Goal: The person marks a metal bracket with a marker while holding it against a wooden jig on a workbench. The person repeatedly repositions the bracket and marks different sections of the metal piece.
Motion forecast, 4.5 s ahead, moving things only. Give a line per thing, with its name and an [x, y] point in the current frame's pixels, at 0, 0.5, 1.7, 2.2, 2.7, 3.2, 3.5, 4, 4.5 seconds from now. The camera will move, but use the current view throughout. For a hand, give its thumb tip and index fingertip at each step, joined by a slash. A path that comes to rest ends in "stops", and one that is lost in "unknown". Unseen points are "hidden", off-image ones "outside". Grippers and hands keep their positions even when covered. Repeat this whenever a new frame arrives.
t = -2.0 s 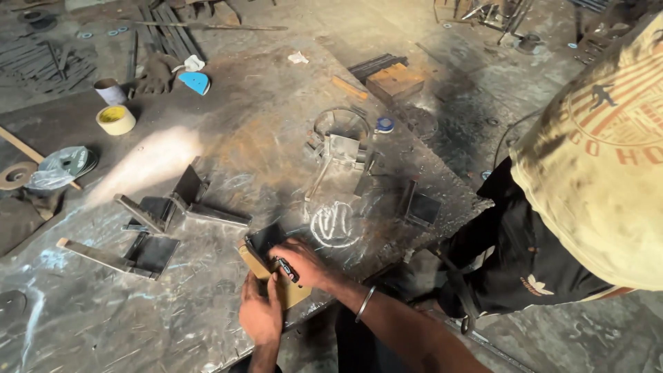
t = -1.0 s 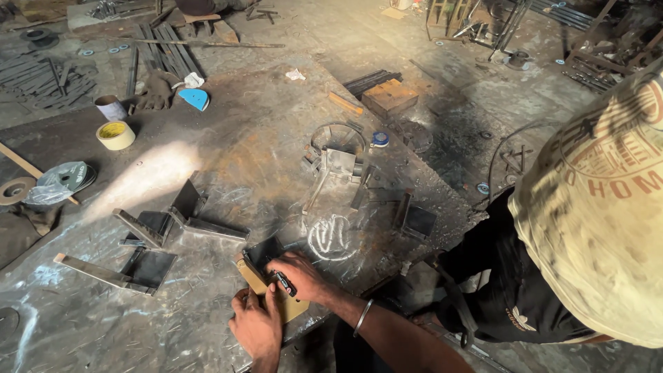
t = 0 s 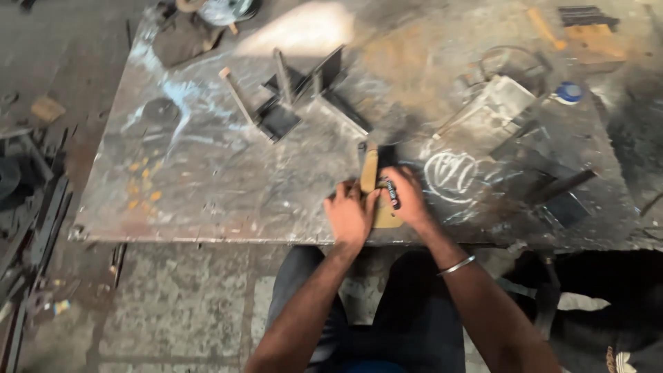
black marker pen: [393, 194] [393, 194] [393, 193] [393, 193] [393, 195] [391, 198] [427, 174] [432, 182] [427, 180]
left hand: [376, 191]/[358, 181] [376, 193]/[358, 182] [378, 197]/[357, 181] [380, 196]/[357, 180] [374, 198]/[361, 160] [373, 203]/[371, 175] stops
right hand: [383, 190]/[383, 174] [383, 191]/[383, 173] [381, 188]/[383, 173] [384, 188]/[383, 173] [379, 193]/[382, 176] [378, 196]/[382, 178] [414, 171]/[411, 160] [411, 184]/[413, 181] [405, 184]/[408, 183]

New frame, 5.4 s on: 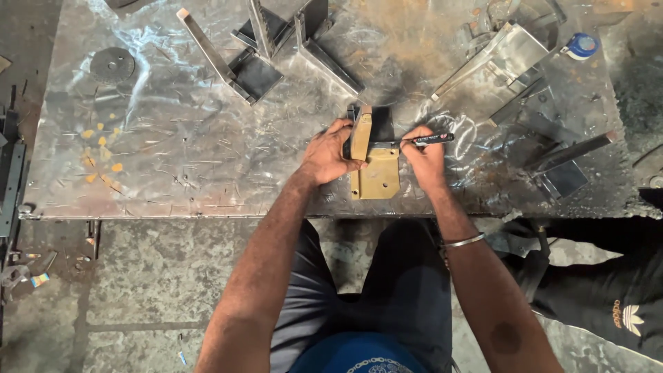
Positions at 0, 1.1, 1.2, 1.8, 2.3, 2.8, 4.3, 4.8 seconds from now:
black marker pen: [427, 140] [429, 139] [428, 138] [426, 136] [546, 147] outside [379, 264] [423, 271]
tan bracket-shaped jig: [373, 167] [374, 166] [374, 166] [374, 165] [376, 168] [376, 174] [374, 183] [376, 183]
left hand: [365, 169]/[363, 136] [366, 168]/[363, 134] [366, 167]/[363, 134] [365, 167]/[363, 131] [368, 165]/[362, 129] [374, 164]/[354, 132] [330, 134]/[314, 122] [374, 145]/[354, 113]
right hand: [402, 143]/[405, 143] [404, 140]/[405, 140] [403, 139]/[404, 139] [404, 136]/[406, 135] [527, 130]/[548, 99] outside [357, 268]/[360, 242] [463, 316]/[470, 273]

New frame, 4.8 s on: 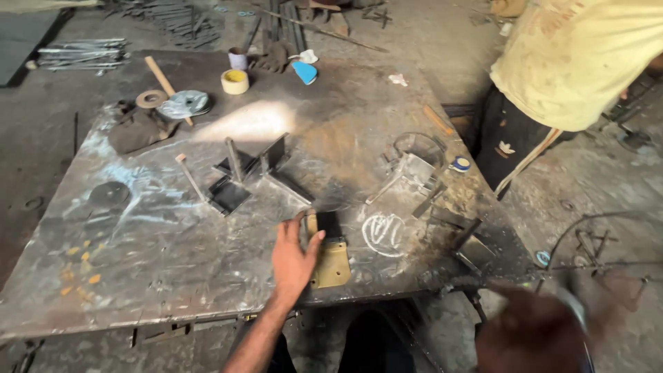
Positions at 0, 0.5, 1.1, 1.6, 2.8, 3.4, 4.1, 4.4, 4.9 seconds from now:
black marker pen: [380, 335] [423, 327] [373, 247] [372, 247] [369, 251] [369, 248] [367, 254] [365, 255] [363, 258]
tan bracket-shaped jig: [327, 261] [330, 258] [329, 261] [324, 271] [311, 284] stops
dark steel bracket: [326, 225] [326, 225] [326, 225] [326, 225] [326, 225] [335, 233] [198, 253] [175, 258] hidden
left hand: [321, 232]/[303, 211] [325, 231]/[305, 222] [324, 238]/[305, 247] [307, 263]/[295, 272] [263, 254]/[274, 249] [311, 238]/[305, 233] [180, 239]/[177, 243] [160, 257]/[154, 253] unknown
right hand: [408, 351]/[407, 316] [376, 336]/[379, 312] [362, 239]/[378, 225] [361, 242]/[373, 229] [360, 243]/[372, 232] [360, 243]/[373, 230] [356, 247]/[368, 235] [354, 248]/[367, 237] [353, 253]/[365, 240]

